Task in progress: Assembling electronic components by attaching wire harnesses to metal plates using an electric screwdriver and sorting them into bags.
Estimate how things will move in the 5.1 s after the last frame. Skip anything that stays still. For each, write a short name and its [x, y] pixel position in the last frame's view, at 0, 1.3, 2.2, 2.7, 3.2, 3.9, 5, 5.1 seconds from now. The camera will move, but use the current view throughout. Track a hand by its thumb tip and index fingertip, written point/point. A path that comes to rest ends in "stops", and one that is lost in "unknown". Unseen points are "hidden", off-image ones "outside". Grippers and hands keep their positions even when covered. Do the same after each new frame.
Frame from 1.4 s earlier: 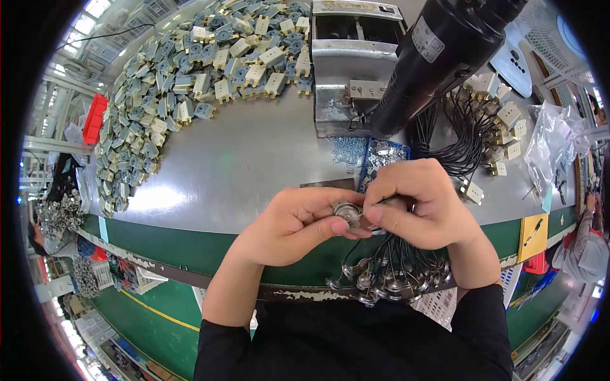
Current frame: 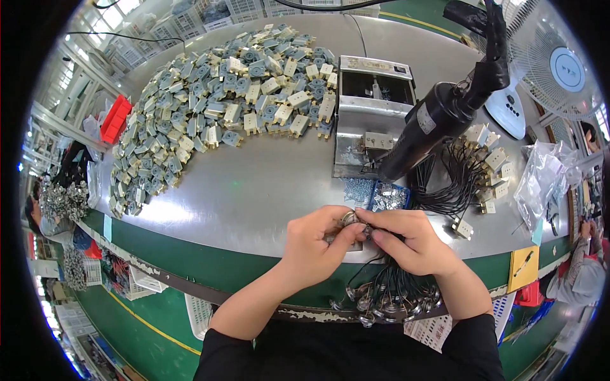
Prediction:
round metal sensor with black wire: [352, 221] [379, 228] [418, 225] [423, 231] [423, 232] [366, 226] [347, 225] [345, 227]
gray and cream switch block: [232, 139] [230, 149] [311, 232] [339, 233] stops
left hand: [356, 224]/[355, 217] [227, 157]/[224, 142] [311, 244]/[311, 224] [340, 241]/[342, 231] [347, 207]/[350, 206] [327, 230]/[334, 222] [342, 246]/[343, 220] [345, 246]/[345, 218]
right hand: [378, 237]/[359, 210] [392, 233]/[389, 223] [403, 222]/[412, 217] [400, 225]/[403, 217] [403, 227]/[403, 223] [387, 239]/[382, 235] [370, 228]/[364, 220] [368, 228]/[362, 222]

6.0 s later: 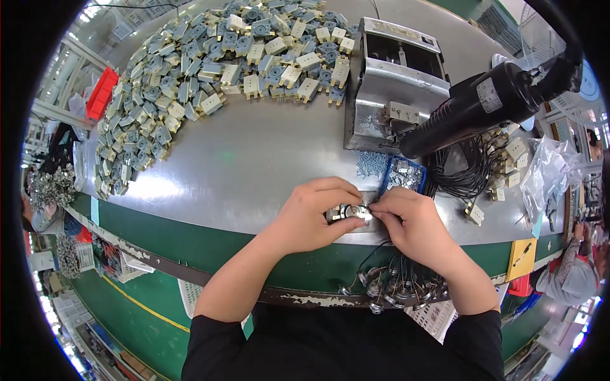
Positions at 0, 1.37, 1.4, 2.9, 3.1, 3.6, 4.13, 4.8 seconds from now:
black electric screwdriver: [471, 109] [471, 109] [471, 109] [471, 109] [482, 111] [492, 75] [484, 74] [468, 135]
right hand: [380, 214]/[376, 209] [383, 199]/[378, 194] [382, 199]/[377, 193] [527, 151]/[518, 93] [503, 141]/[452, 63] [540, 100]/[468, 31] [530, 97]/[459, 36] [544, 164]/[430, 60]

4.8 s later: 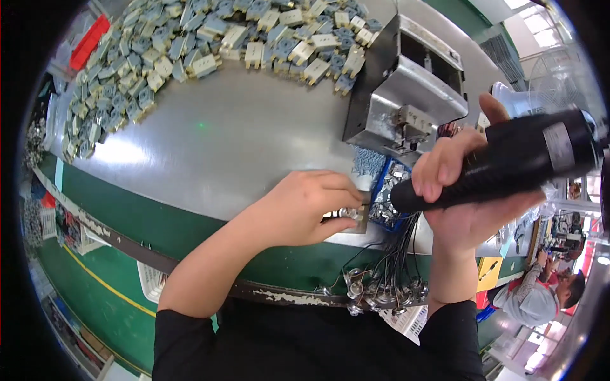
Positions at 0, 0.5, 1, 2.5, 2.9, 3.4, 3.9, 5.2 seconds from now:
black electric screwdriver: [496, 164] [475, 199] [465, 226] [508, 109] [502, 146] [450, 187] [442, 209] [478, 130]
round metal sensor with black wire: [347, 212] [349, 213] [349, 212] [342, 212] [346, 212] [345, 211] [343, 211] [348, 229]
gray and cream switch block: [339, 214] [342, 215] [343, 214] [334, 214] [338, 214] [340, 214] [338, 213] [338, 232]
left hand: [349, 225]/[355, 208] [350, 226]/[355, 209] [352, 226]/[356, 208] [346, 225]/[352, 208] [347, 226]/[353, 208] [354, 224]/[349, 208] [350, 223]/[349, 207] [351, 238]/[352, 226]
right hand: [557, 207]/[471, 81] [522, 267]/[452, 109] [410, 272]/[445, 184] [552, 143]/[496, 66] [564, 187]/[479, 74] [514, 244]/[425, 87] [503, 275]/[423, 112] [466, 203]/[488, 162]

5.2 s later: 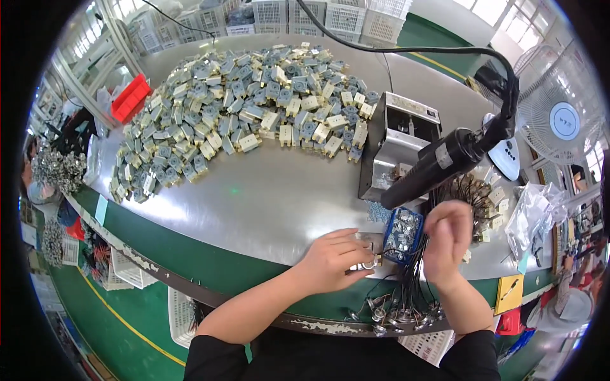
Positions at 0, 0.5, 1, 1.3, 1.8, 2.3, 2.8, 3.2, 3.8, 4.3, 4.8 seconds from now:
round metal sensor with black wire: [366, 262] [366, 248] [430, 248] hidden hidden hidden hidden hidden hidden hidden hidden
gray and cream switch block: [359, 266] [358, 251] [425, 251] [503, 204] hidden hidden hidden hidden hidden hidden hidden
round metal sensor with black wire: hidden hidden hidden hidden hidden [438, 274] [455, 312] [428, 299] [356, 268] [367, 256] [392, 262]
left hand: [370, 270]/[369, 259] [363, 259]/[363, 245] [374, 287]/[370, 251] [371, 285]/[372, 270] [375, 293]/[375, 284] [387, 288]/[392, 282] [412, 330]/[419, 311] [433, 323]/[444, 294] [367, 276]/[367, 268] [365, 264]/[369, 244] [385, 270]/[399, 251]
right hand: [449, 223]/[462, 188] [373, 260]/[373, 239] [429, 244]/[434, 231] [488, 198]/[515, 188] [417, 266]/[422, 267] [432, 277]/[430, 281] [451, 278]/[443, 270] [428, 278]/[417, 262] [377, 273]/[374, 264] [392, 265]/[392, 258] [407, 269]/[406, 261]

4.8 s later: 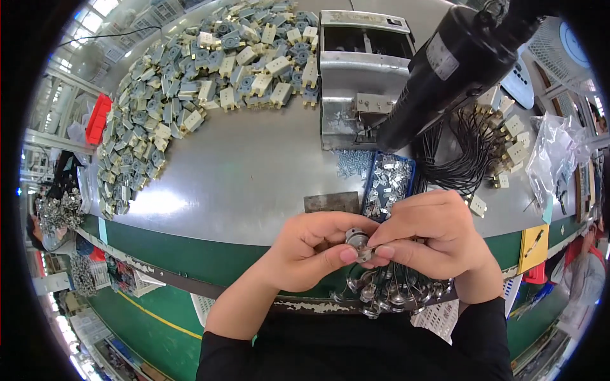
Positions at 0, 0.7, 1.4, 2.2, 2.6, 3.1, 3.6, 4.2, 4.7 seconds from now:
round metal sensor with black wire: [358, 243] [364, 255] [356, 253] [344, 218] [349, 223] [364, 211] [358, 210] [435, 204] [453, 215]
gray and cream switch block: hidden hidden hidden hidden hidden hidden [245, 141] [273, 187] [330, 219]
left hand: [352, 251]/[374, 221] [363, 265]/[377, 240] [369, 271]/[367, 249] [356, 227]/[356, 215] [352, 228]/[358, 216] [270, 96]/[258, 79] [230, 144]/[269, 121] [265, 183]/[292, 153] [342, 231]/[344, 203]
right hand: [377, 255]/[374, 245] [366, 272]/[375, 260] [358, 259]/[389, 246] [381, 247]/[352, 214] [385, 237]/[356, 209] [394, 205]/[391, 193] [391, 195]/[387, 185] [404, 197]/[401, 190] [401, 199]/[406, 189]

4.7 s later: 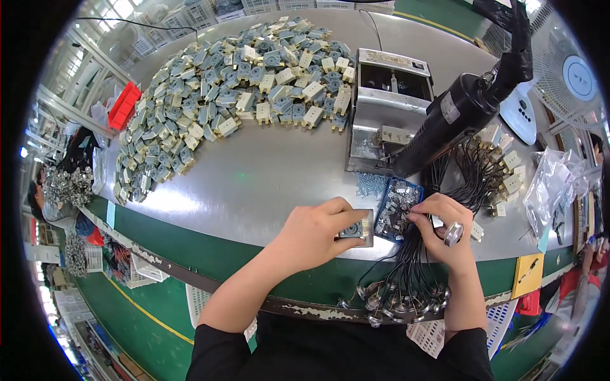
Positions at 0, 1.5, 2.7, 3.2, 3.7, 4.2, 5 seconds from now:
round metal sensor with black wire: [454, 233] [417, 253] [353, 223] stops
left hand: [356, 242]/[360, 218] [290, 148]/[288, 141] [353, 242]/[354, 217] [356, 243]/[351, 219] [353, 242]/[357, 222] [355, 241]/[358, 222] [358, 240]/[354, 220]
right hand: [410, 217]/[416, 209] [413, 265]/[411, 257] [383, 235]/[378, 221] [381, 232]/[373, 223] [381, 236]/[372, 228] [388, 231]/[369, 220] [374, 232]/[367, 226]

